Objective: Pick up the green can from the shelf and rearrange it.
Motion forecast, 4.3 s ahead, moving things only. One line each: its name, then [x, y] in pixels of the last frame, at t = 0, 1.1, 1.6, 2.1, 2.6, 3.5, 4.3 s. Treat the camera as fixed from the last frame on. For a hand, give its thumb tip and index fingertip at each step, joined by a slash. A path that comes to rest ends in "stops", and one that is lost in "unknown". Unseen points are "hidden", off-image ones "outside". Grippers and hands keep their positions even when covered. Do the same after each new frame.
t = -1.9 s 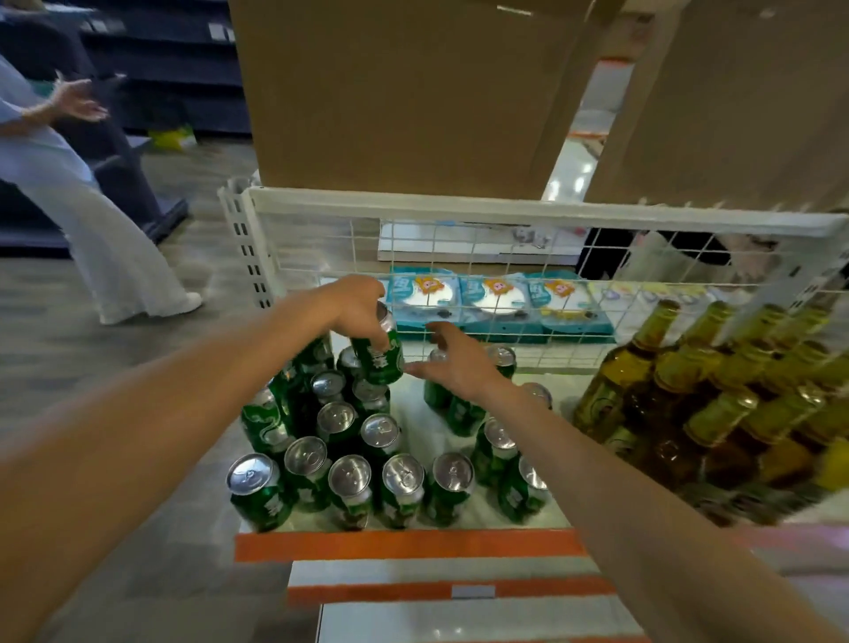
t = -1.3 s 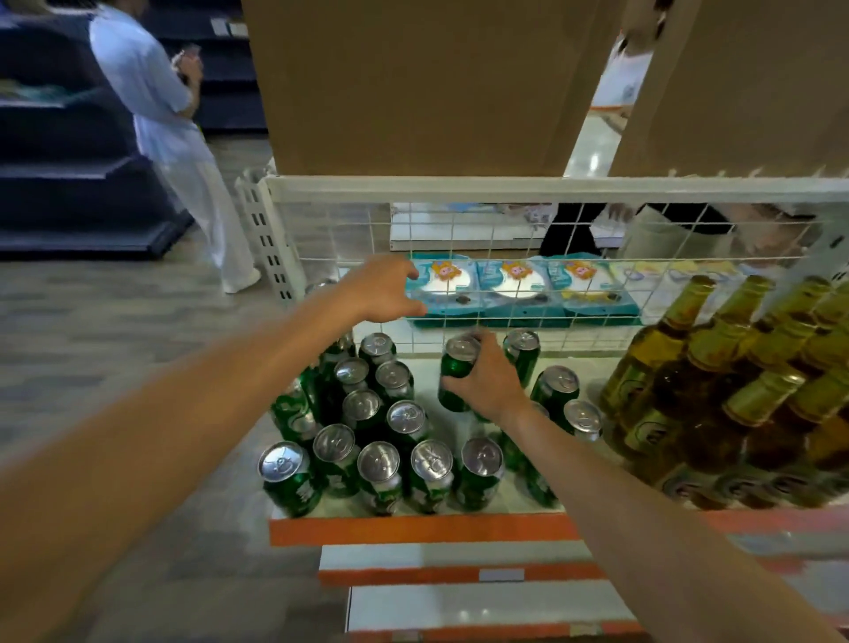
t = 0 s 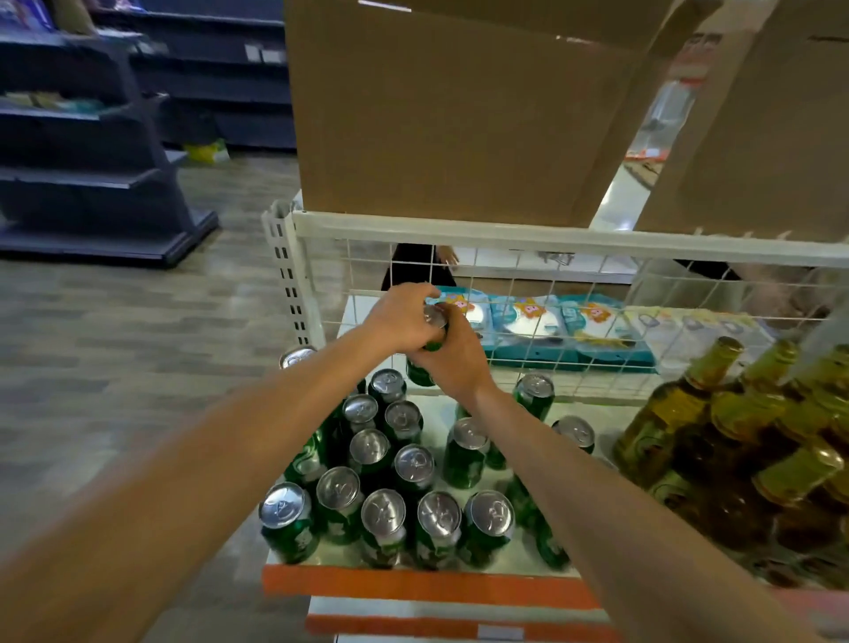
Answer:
green can: [427, 345] [437, 399] [427, 395] stops
green can: [300, 365] [315, 391] [519, 354] [589, 385] [567, 394] stops
green can: [297, 431] [297, 431] hidden hidden hidden [304, 427] [482, 373]
left hand: [441, 326]/[438, 292] [341, 381]/[328, 346] [548, 348]/[542, 295] [554, 334]/[533, 304] [484, 331]/[469, 311] [327, 423]/[318, 358] [494, 327]/[472, 310]
right hand: [401, 344]/[428, 311] [434, 401]/[452, 359] [494, 360]/[527, 321] [567, 392]/[600, 365] [561, 380]/[587, 359] [365, 422]/[385, 376] [463, 381]/[495, 344]

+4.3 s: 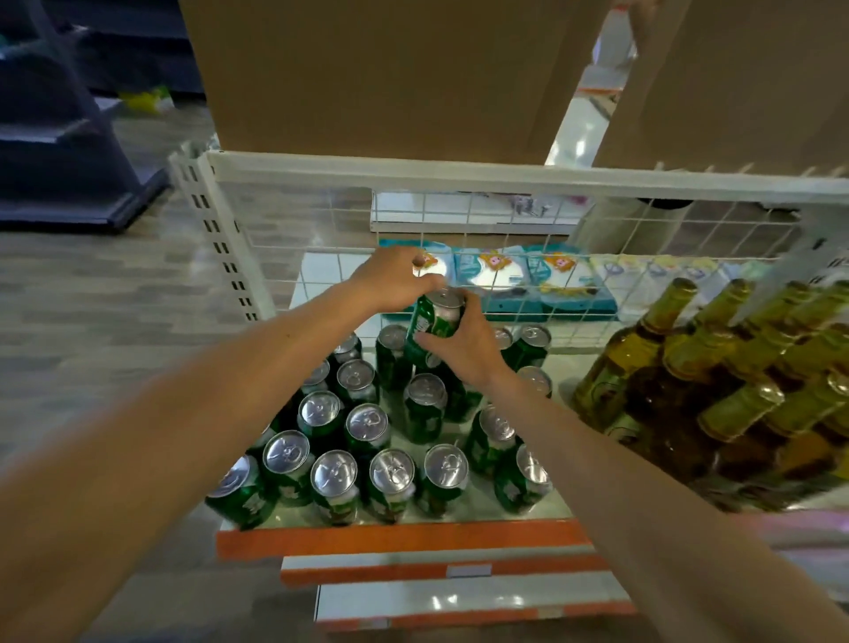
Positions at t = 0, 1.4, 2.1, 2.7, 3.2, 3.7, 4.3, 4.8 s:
green can: [435, 326] [448, 422] [420, 418] [357, 436] stops
green can: [289, 467] [289, 467] [289, 467] [286, 475] [283, 481] [277, 491] stops
left hand: [444, 277]/[423, 260] [374, 305]/[354, 285] [311, 361]/[294, 333] [229, 496]/[215, 464] [220, 504]/[232, 459] [219, 501]/[215, 464] [227, 506]/[207, 467] [212, 510]/[218, 449]
right hand: [415, 336]/[449, 296] [404, 401]/[420, 362] [411, 408]/[424, 387] [275, 490]/[289, 441] [268, 489]/[284, 449] [267, 502]/[279, 458] [271, 498]/[282, 471] [261, 511]/[276, 458]

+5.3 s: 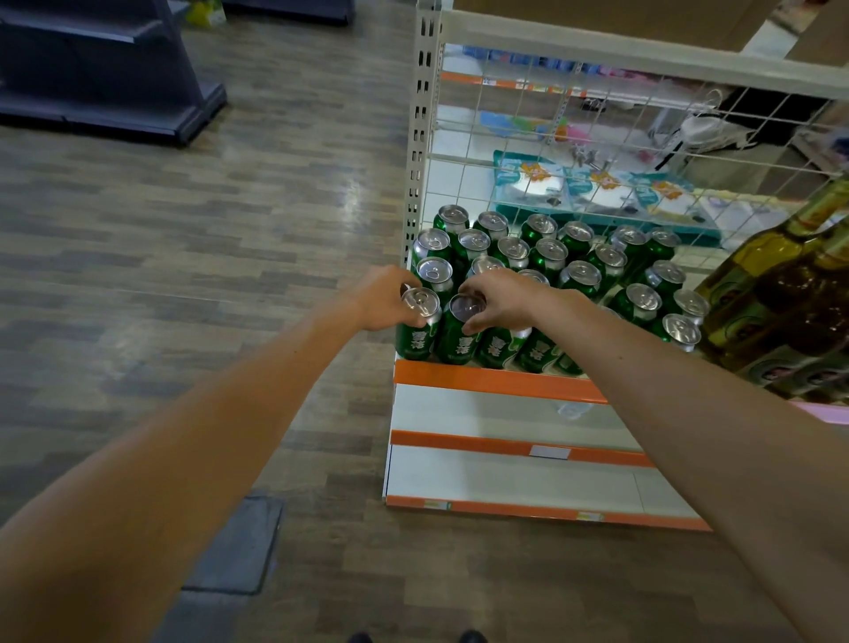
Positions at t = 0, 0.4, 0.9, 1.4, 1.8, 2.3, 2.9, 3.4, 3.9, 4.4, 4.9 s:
green can: [434, 277] [434, 277] [434, 277] [434, 277] [434, 277] [433, 277] [435, 274] [414, 276] stops
green can: [486, 278] [486, 278] [486, 278] [486, 278] [486, 278] [482, 278] [479, 279] [455, 281] [460, 280] stops
left hand: [425, 325]/[418, 287] [424, 328]/[419, 296] [445, 308]/[436, 280] [480, 331]/[484, 290] [478, 289]/[470, 265] [446, 279]/[432, 256] [449, 286]/[421, 277] [419, 286]/[407, 268] [433, 279]/[419, 261] [404, 272]/[417, 291] [431, 281]/[423, 266]
right hand: [461, 331]/[465, 295] [509, 338]/[501, 300] [539, 334]/[553, 309] [559, 345]/[544, 298] [551, 310]/[554, 287] [485, 271]/[495, 257] [475, 282]/[477, 264] [454, 285]/[448, 262] [456, 286]/[454, 265] [457, 288]/[449, 258] [461, 287]/[457, 268]

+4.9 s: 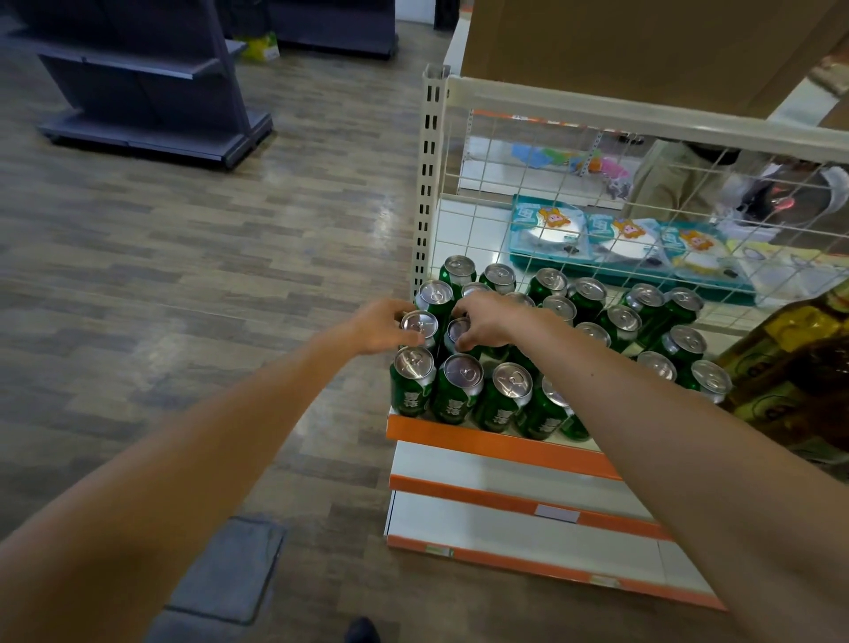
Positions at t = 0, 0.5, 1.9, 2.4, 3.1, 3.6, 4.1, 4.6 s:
green can: [530, 355] [530, 355] [507, 347] stops
green can: [590, 337] hidden hidden [576, 352] [544, 355] [548, 360] stops
left hand: [426, 339]/[421, 321] [437, 316]/[424, 296] [480, 342]/[481, 319] [515, 357]/[520, 329] [513, 357]/[515, 323] [452, 283]/[443, 265] [433, 305]/[435, 280] [424, 306]/[434, 280]
right hand: [458, 346]/[458, 324] [462, 311]/[472, 299] [502, 339]/[511, 315] [578, 347]/[600, 336] [547, 367]/[562, 346] [500, 294]/[511, 276] [469, 307]/[478, 294] [457, 311]/[466, 295]

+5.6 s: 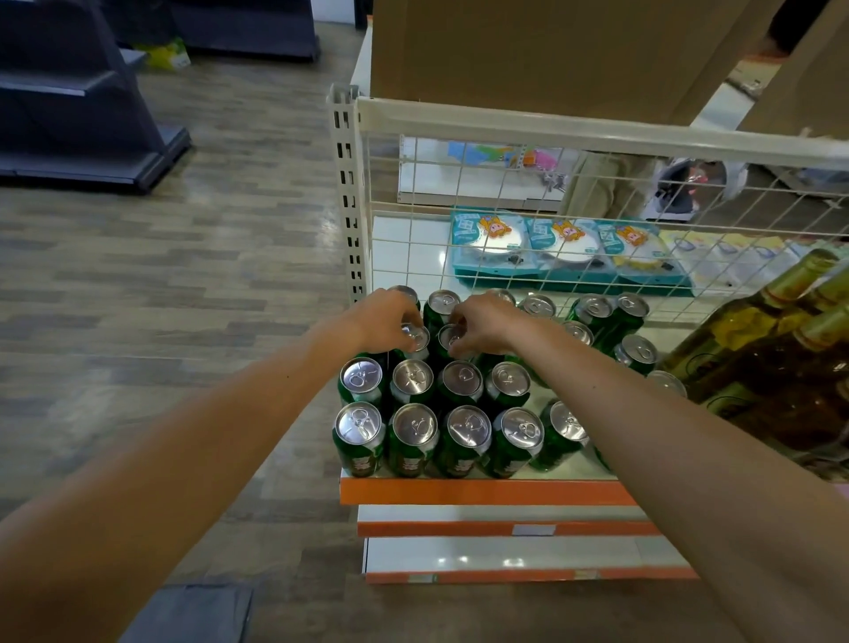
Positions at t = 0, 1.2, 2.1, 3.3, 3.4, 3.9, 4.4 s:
green can: [403, 300] [403, 300] [435, 258] [504, 314] [504, 313] [503, 315] [511, 322]
left hand: [415, 341]/[419, 322] [380, 290]/[371, 280] [379, 292]/[373, 285] [415, 314]/[405, 300] [414, 318]/[403, 303] [412, 314]/[403, 298] [403, 295]/[392, 285]
right hand: [452, 350]/[455, 328] [446, 294]/[455, 273] [425, 260]/[448, 230] [515, 321]/[504, 272] [504, 314]/[508, 269] [517, 318]/[498, 276] [434, 302]/[452, 283]

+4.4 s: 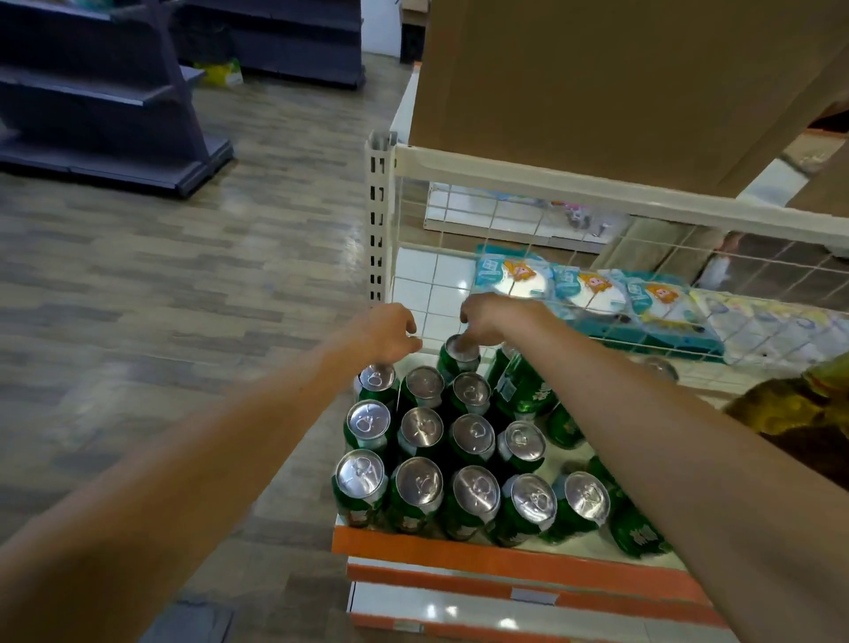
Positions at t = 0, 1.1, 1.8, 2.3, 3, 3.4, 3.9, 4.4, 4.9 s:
green can: [458, 357] [471, 340] [481, 364] stops
left hand: [421, 338]/[411, 325] [470, 386]/[456, 340] [482, 402]/[476, 343] [470, 410]/[476, 352] [474, 361]/[481, 355] [471, 366]/[471, 365] [445, 358]/[446, 359] [470, 371]/[480, 350] [466, 378]/[473, 359]
right hand: [452, 348]/[473, 329] [462, 332]/[469, 296] [479, 360]/[481, 318] [472, 353]/[484, 320] [524, 351]/[501, 339] [519, 348]/[502, 337] [502, 340]/[504, 323] [506, 341]/[503, 325] [503, 350]/[498, 325]

